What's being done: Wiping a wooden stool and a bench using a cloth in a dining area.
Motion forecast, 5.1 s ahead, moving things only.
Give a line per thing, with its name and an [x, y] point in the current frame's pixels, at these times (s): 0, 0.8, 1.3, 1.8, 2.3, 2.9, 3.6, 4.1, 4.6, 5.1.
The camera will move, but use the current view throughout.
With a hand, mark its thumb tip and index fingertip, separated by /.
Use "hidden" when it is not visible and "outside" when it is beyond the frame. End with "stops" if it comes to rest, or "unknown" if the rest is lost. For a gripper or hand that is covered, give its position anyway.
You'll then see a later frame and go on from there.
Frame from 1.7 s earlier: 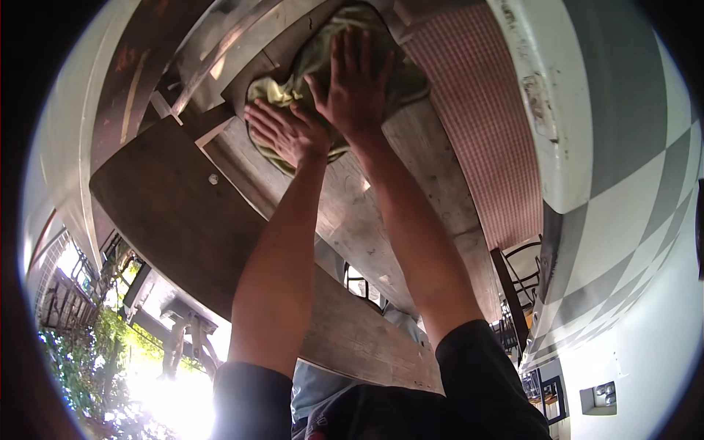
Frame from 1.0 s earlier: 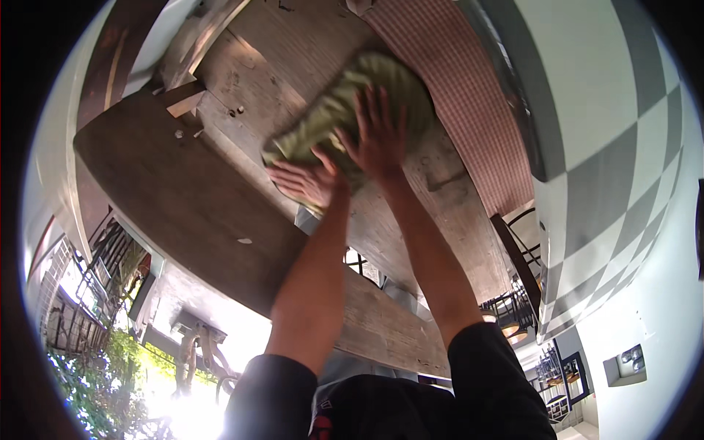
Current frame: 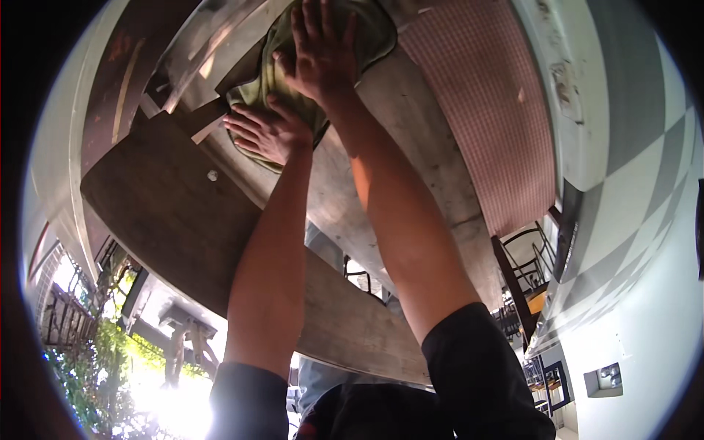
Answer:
olive green cloth: [297, 79] [432, 224] [427, 227] [427, 227] [421, 227] [308, 100] [390, 179] [452, 271] [399, 189] [291, 89]
left hand: [271, 93]/[228, 107] [398, 216]/[354, 224] [399, 217]/[354, 225] [403, 218]/[358, 226] [393, 213]/[351, 218] [290, 106]/[250, 110] [367, 191]/[323, 207] [432, 272]/[402, 277] [355, 177]/[310, 193] [250, 95]/[214, 132]
right hand: [282, 57]/[301, 21] [427, 233]/[455, 207] [424, 235]/[454, 206] [427, 233]/[456, 206] [423, 225]/[456, 198] [304, 76]/[311, 27] [383, 171]/[406, 128] [456, 266]/[480, 250] [397, 188]/[434, 157] [287, 33]/outside

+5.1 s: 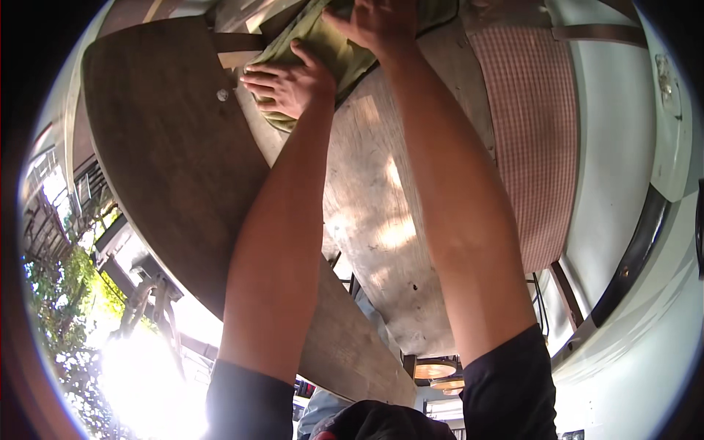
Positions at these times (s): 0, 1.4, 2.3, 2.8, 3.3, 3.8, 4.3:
olive green cloth: [336, 49] [451, 318] [463, 324] [423, 332] [418, 323] [407, 319] [409, 297]
left hand: [291, 42]/[240, 71] [424, 318]/[395, 321] [475, 320]/[481, 304] [408, 341]/[428, 337] [421, 336]/[447, 326] [404, 329]/[417, 331] [401, 311]/[441, 306]
right hand: outside [446, 319]/[468, 307] [470, 329]/[472, 321] [410, 344]/[422, 337] [408, 340]/[415, 339] [389, 334]/[395, 332] [392, 318]/[399, 323]

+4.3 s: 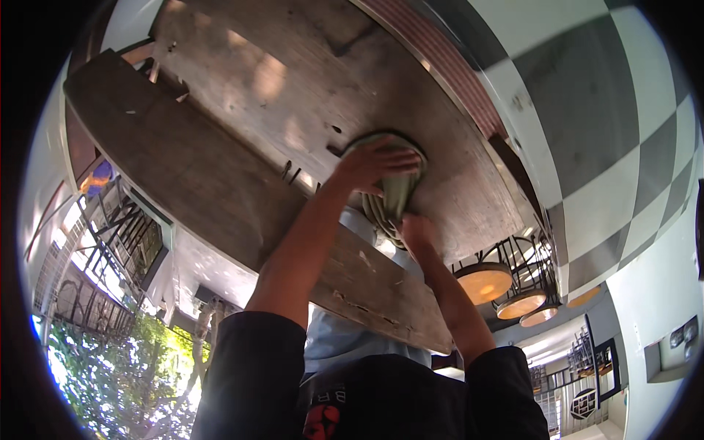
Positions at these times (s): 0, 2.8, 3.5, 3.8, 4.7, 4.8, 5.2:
olive green cloth: [387, 181] [404, 204] [333, 149] [248, 87] [165, 30] [175, 22] outside
left hand: [377, 197]/[416, 168] outside outside [129, 5]/[128, 3] outside/[153, 1] [144, 7]/[146, 15] [140, 12]/[141, 18]
right hand: [388, 222]/[401, 226] [388, 216]/[380, 200] [317, 177]/[299, 159] [228, 103]/[220, 81] [183, 4]/outside outside outside

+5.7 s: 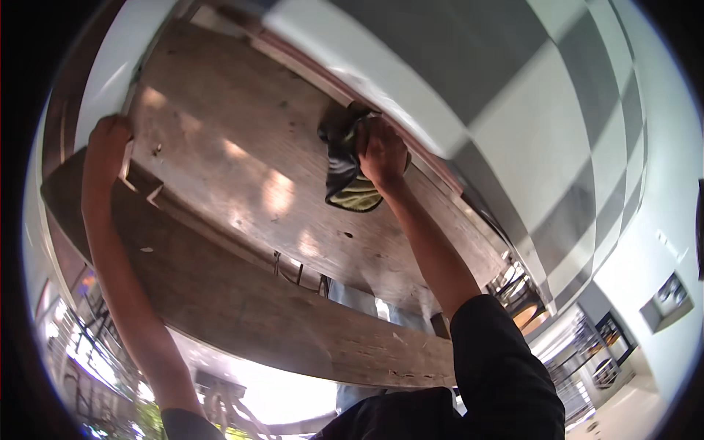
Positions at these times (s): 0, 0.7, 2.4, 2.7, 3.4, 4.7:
olive green cloth: [354, 159] [453, 281] [458, 279] [444, 286] [407, 227] [190, 151]
left hand: [112, 133]/[113, 134] [346, 187]/[346, 171] [446, 219]/[428, 195] [438, 225]/[415, 199] [246, 322]/[229, 321] [154, 144]/[135, 152]
right hand: [347, 132]/[361, 132] [475, 251]/[487, 249] [479, 272]/[480, 268] [457, 278]/[465, 279] [384, 239]/[386, 214] [312, 148]/[319, 113]

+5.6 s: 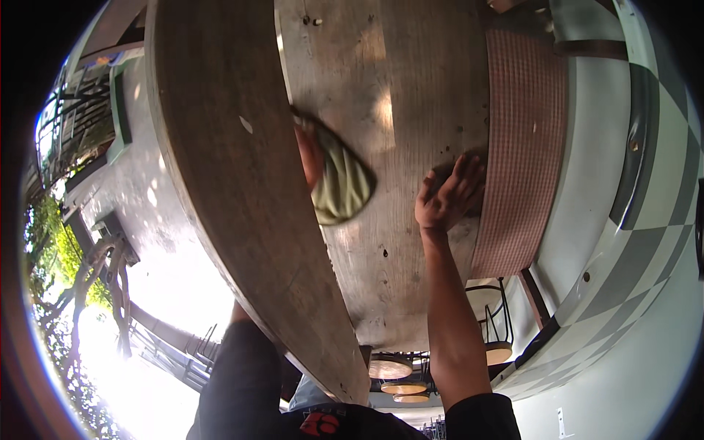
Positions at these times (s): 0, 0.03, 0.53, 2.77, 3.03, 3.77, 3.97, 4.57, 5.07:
olive green cloth: [336, 174] [329, 151] [312, 62] [343, 235] [307, 127] [252, 235] [293, 351] [327, 439] outside
left hand: [304, 137]/[285, 119] [300, 107]/[282, 89] [290, 22]/[285, 17] [297, 199]/[281, 190] [298, 116]/[274, 105] [204, 237]/[213, 230] [284, 355]/[285, 344] outside [131, 413]/[123, 394]
right hand: [432, 171]/[464, 156] [432, 171]/[464, 156] [433, 173]/[465, 157] [390, 233]/[412, 215] [402, 240]/[423, 221] [374, 228]/[402, 207] [411, 302]/[425, 268] outside/[337, 438] outside

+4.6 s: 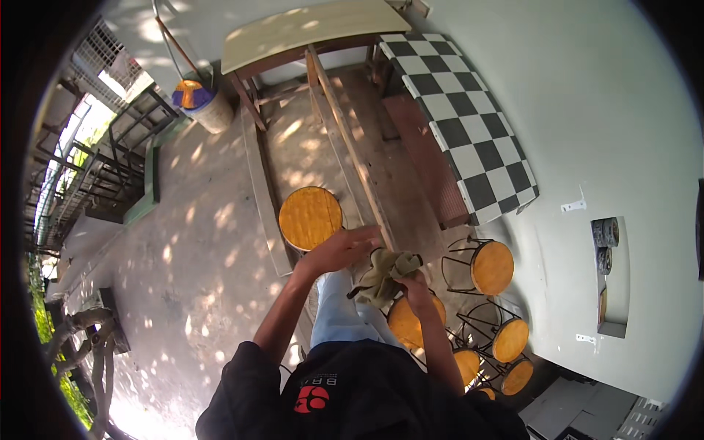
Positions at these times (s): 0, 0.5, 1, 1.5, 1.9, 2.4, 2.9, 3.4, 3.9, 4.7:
olive green cloth: [385, 277] [368, 268] [360, 132] [368, 88] [371, 84] [343, 101] [311, 79] [326, 98] [318, 76] [317, 79]
left hand: [370, 240]/[374, 229] [181, 184]/[187, 175] [286, 36]/[301, 36] [302, 76]/[312, 90] [341, 126]/[343, 129] [294, 45]/[293, 45] [305, 43]/[298, 45] stops
right hand: [394, 274]/[393, 261] [397, 248]/[379, 242] [379, 123]/[363, 122] [370, 86]/[355, 91] [378, 76]/[365, 86] [332, 94]/[336, 109] [307, 71]/[315, 80] [326, 87]/[320, 99] [317, 63]/[312, 73] [316, 69]/[317, 73]

